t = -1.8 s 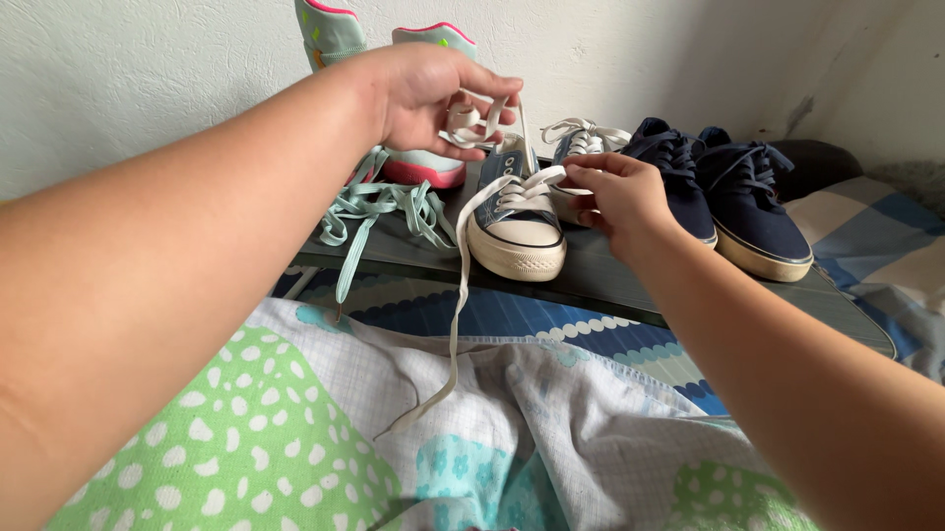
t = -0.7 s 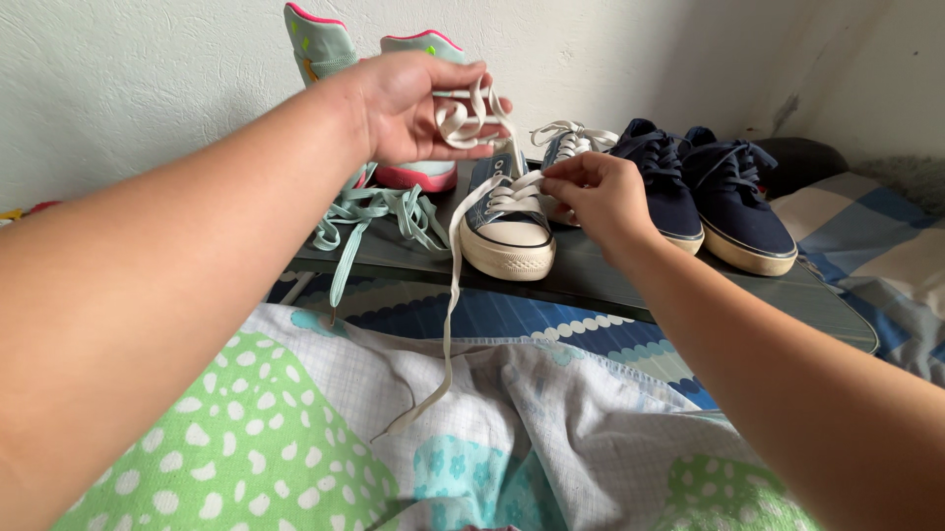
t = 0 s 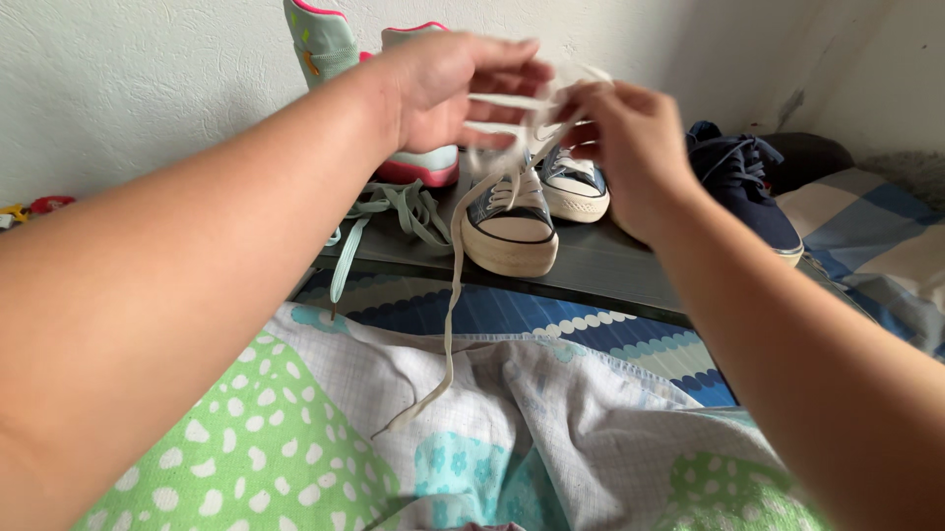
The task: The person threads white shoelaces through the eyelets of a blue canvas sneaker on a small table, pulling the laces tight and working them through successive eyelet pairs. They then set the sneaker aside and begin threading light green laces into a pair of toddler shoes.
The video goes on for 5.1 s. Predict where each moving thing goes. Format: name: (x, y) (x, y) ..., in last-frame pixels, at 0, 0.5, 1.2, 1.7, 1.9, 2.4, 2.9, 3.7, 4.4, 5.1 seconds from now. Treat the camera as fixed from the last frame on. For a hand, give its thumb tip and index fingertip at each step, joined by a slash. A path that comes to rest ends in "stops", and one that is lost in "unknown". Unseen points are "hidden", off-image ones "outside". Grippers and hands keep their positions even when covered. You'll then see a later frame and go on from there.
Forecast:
white shoelace: (509, 159) (524, 174) (508, 167) (522, 181) (519, 169) (516, 172) (526, 173) (531, 173) (544, 180) (518, 178)
left hand: (536, 45)/(547, 79) (501, 183)/(493, 175) (544, 100)/(526, 133) (477, 97)/(464, 125) (538, 121)/(530, 148) (485, 102)/(490, 138) (524, 140)/(521, 164) (497, 124)/(487, 151) (520, 129)/(517, 149) (467, 161)/(476, 152)
right hand: (587, 90)/(563, 102) (738, 132)/(715, 125) (569, 123)/(545, 123) (602, 129)/(590, 152) (595, 119)/(584, 138) (612, 146)/(605, 164) (624, 128)/(615, 154) (607, 127)/(602, 139) (559, 139)/(550, 146) (521, 169)/(524, 163)

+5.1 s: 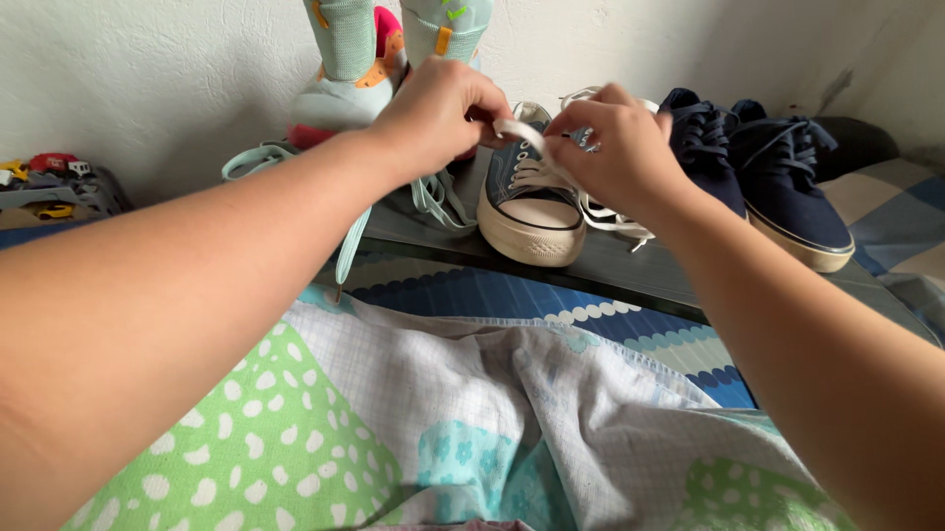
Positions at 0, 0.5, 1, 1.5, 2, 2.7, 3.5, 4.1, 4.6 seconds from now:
white shoelace: (546, 159) (546, 163) (539, 163) (561, 158) (571, 152) (553, 157) (570, 152) (560, 157) (575, 147)
left hand: (494, 139)/(504, 130) (495, 139)/(513, 133) (517, 141)/(515, 140) (514, 115)/(522, 116) (500, 86)/(515, 97) (492, 77)/(508, 91) (516, 115)/(533, 113) (511, 121)/(525, 114) (520, 146)/(530, 130)
right hand: (550, 150)/(554, 144) (546, 157)/(546, 148) (547, 159)/(539, 150) (605, 124)/(604, 124) (709, 139)/(705, 147) (582, 151)/(587, 147) (698, 158)/(695, 157) (580, 144)/(588, 145) (675, 120)/(670, 124)

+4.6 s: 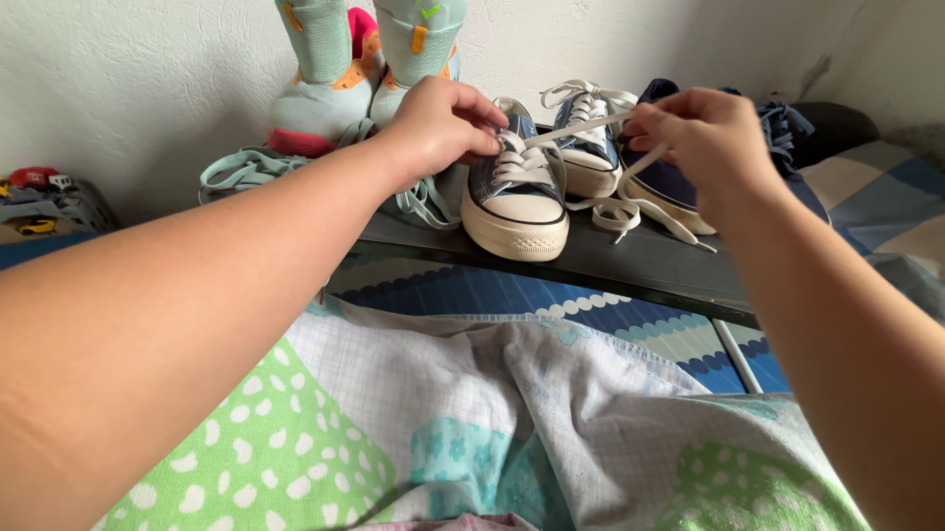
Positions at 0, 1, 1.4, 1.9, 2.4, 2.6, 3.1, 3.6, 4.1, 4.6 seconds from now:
white shoelace: (549, 142) (533, 142) (540, 142) (572, 157) (549, 155) (549, 156) (556, 157) (548, 139) (523, 144) (521, 159)
left hand: (494, 143)/(504, 126) (506, 120)/(496, 114) (518, 128)/(513, 130) (551, 163)/(541, 133) (498, 79)/(506, 105) (508, 85)/(516, 96) (548, 110)/(547, 102) (482, 45)/(491, 64) (398, 86)/(402, 89) (517, 136)/(498, 128)
right hand: (646, 110)/(642, 114) (541, 122)/(543, 130) (557, 121)/(563, 133) (584, 104)/(576, 107) (611, 92)/(606, 94) (607, 71)/(597, 77) (562, 75)/(550, 66) (619, 106)/(601, 100) (684, 126)/(665, 119) (539, 137)/(535, 131)

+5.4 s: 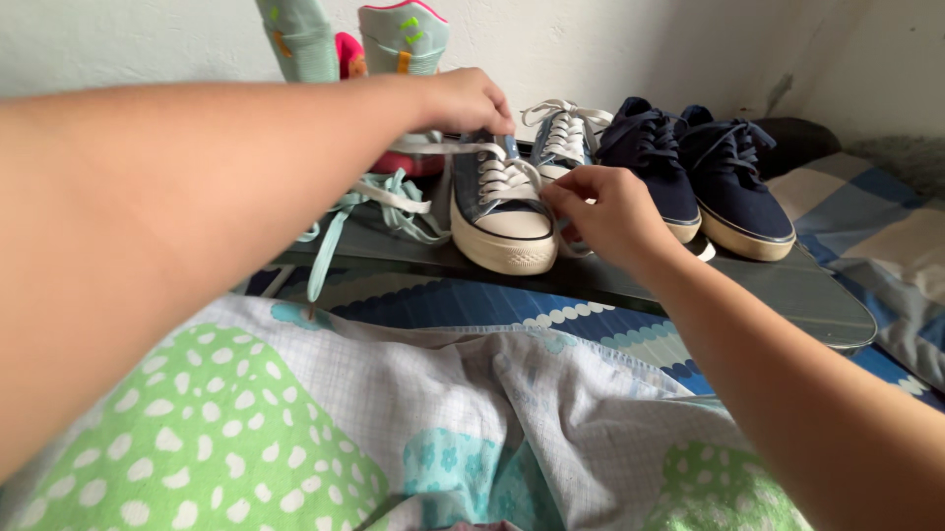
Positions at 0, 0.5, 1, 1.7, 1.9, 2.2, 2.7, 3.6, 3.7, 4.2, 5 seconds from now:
white shoelace: (509, 168) (508, 174) (508, 174) (513, 166) (516, 161) (524, 155) (525, 162) (509, 131) (498, 132) (507, 172) (512, 191)
left hand: (509, 133)/(512, 131) (500, 135)/(514, 134) (497, 160)/(482, 164) (520, 121)/(525, 123) (535, 114)/(542, 114) (564, 116)/(536, 150) (594, 139)/(554, 156) (581, 61)/(557, 104) (562, 39)/(544, 78) (573, 132)/(563, 159) (529, 82)/(533, 95)
right hand: (548, 194)/(550, 200) (523, 126)/(517, 130) (522, 136)/(528, 152) (545, 184)/(539, 162) (553, 163)/(548, 147) (598, 144)/(587, 144) (605, 143)/(598, 140) (620, 110)/(612, 109) (636, 115)/(626, 116) (591, 133)/(577, 133) (591, 137)/(592, 133)

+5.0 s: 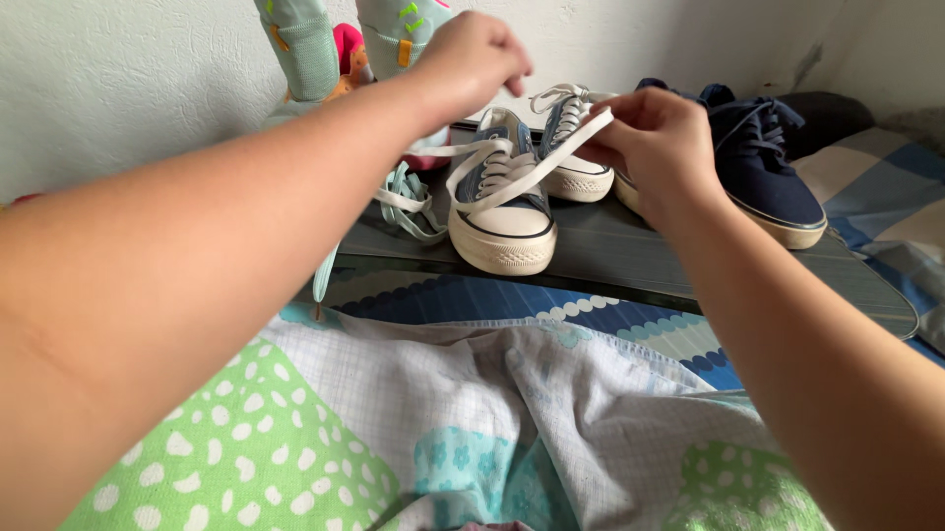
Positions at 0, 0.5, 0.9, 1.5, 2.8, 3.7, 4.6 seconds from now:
white shoelace: (514, 180) (504, 181) (504, 181) (506, 174) (510, 148) (510, 146) (519, 130)
left hand: (528, 65)/(533, 79) (513, 122)/(500, 128) (518, 144)/(526, 136) (506, 132)/(504, 126) (512, 85)/(510, 93) outside/(468, 23) (494, 135)/(493, 70)
right hand: (594, 120)/(595, 117) (563, 131)/(566, 134) (566, 127)/(572, 128) (569, 121)/(558, 120) (602, 119)/(601, 115) (552, 133)/(545, 122) (620, 46)/(611, 50)

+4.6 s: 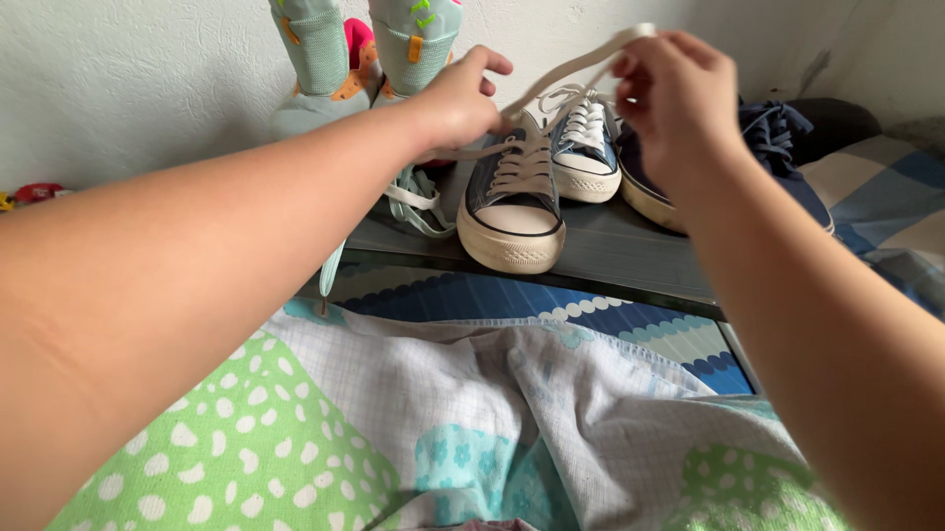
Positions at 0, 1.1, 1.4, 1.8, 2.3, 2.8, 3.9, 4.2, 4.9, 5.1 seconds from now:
white shoelace: (532, 130) (529, 140) (532, 136) (534, 136) (551, 143) (550, 139) (536, 183) (536, 182) (551, 147) (549, 146)
left hand: (506, 135)/(506, 70) (513, 86)/(528, 58) (520, 54)/(523, 59) (524, 81)/(540, 62) (480, 118)/(491, 125) (465, 126)/(480, 124) (473, 145)/(507, 120) (487, 157)/(512, 117) (485, 161)/(503, 128) (494, 159)/(504, 128)
right hand: (635, 48)/(627, 52) (580, 97)/(564, 77) (574, 82)/(559, 94) (563, 55)/(546, 82) (638, 55)/(624, 73) (630, 41)/(612, 96) (524, 157)/(514, 145) (517, 147)/(510, 135) (619, 133)/(631, 129) (644, 146)/(653, 142)

